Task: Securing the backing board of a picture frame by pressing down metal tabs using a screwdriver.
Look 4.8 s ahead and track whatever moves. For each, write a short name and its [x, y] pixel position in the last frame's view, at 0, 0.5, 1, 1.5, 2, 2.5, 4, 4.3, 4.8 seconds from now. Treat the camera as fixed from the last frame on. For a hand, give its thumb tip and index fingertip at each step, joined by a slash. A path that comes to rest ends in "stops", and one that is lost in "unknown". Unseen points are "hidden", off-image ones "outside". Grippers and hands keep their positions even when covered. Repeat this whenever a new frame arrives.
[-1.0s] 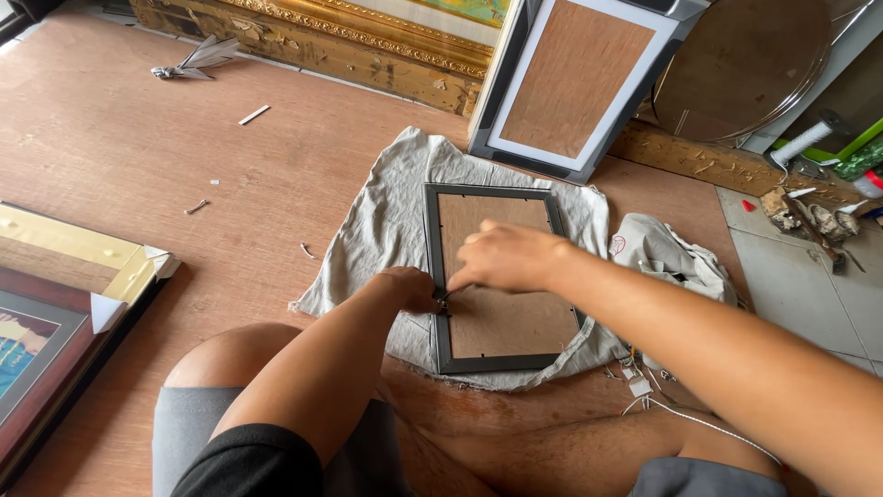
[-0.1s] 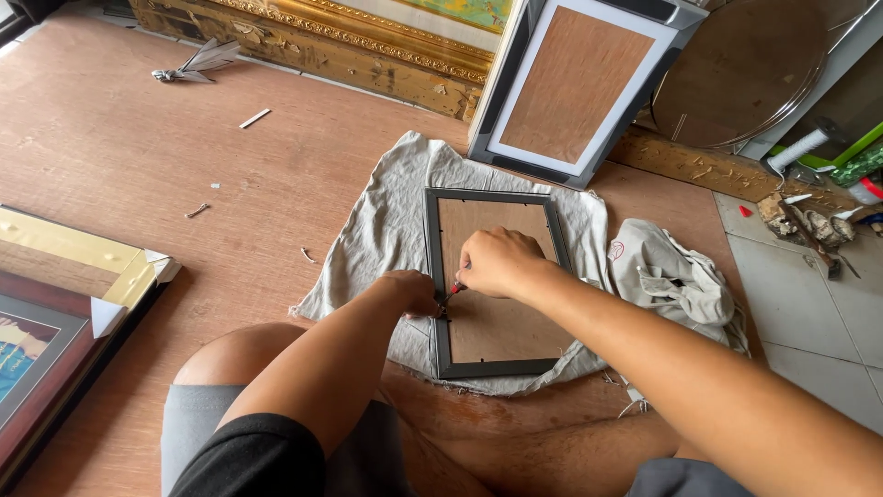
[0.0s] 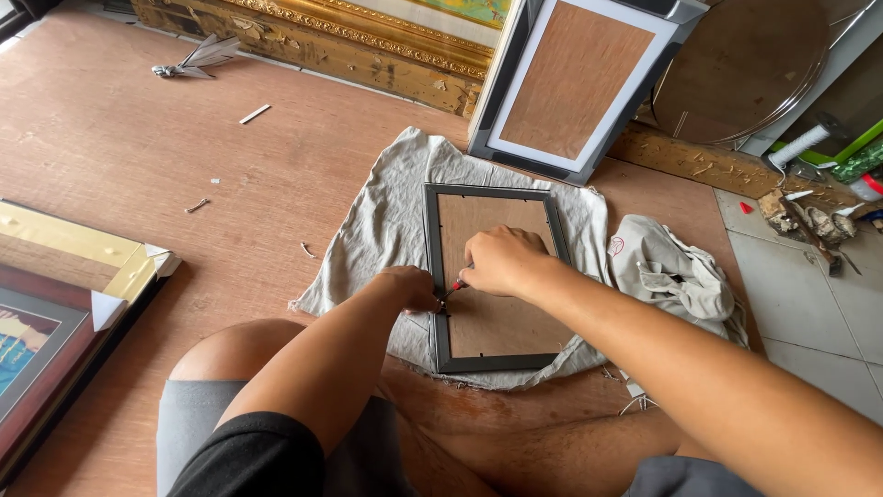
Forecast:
right hand: [466, 275]/[469, 269] [450, 265]/[470, 270] [463, 285]/[456, 282] [504, 277]/[470, 273] [465, 268]/[468, 278] [486, 277]/[473, 265] [454, 271]/[446, 264] [459, 269]/[473, 274] [468, 258]/[455, 248]

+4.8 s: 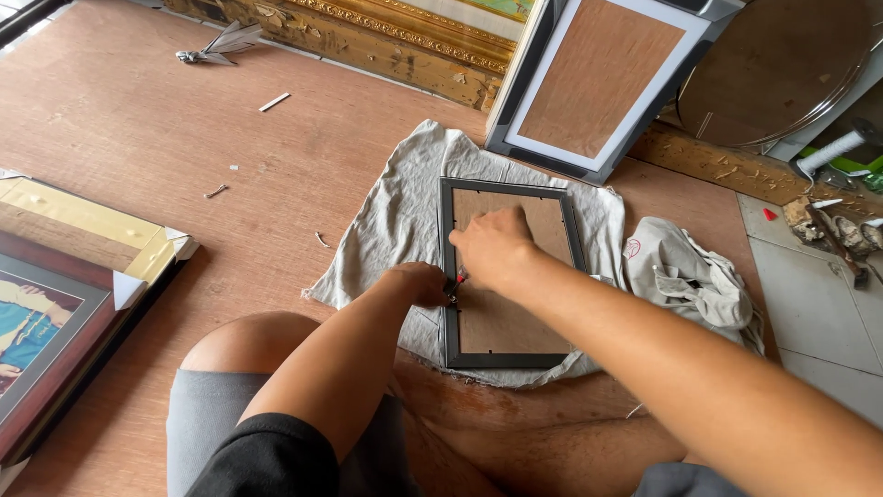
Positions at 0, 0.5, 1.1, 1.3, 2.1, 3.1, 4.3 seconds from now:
right hand: [480, 257]/[468, 246] [477, 271]/[480, 279] [459, 268]/[466, 270] [473, 264]/[485, 265] [470, 264]/[454, 247] [470, 272]/[460, 274] [475, 255]/[483, 267]

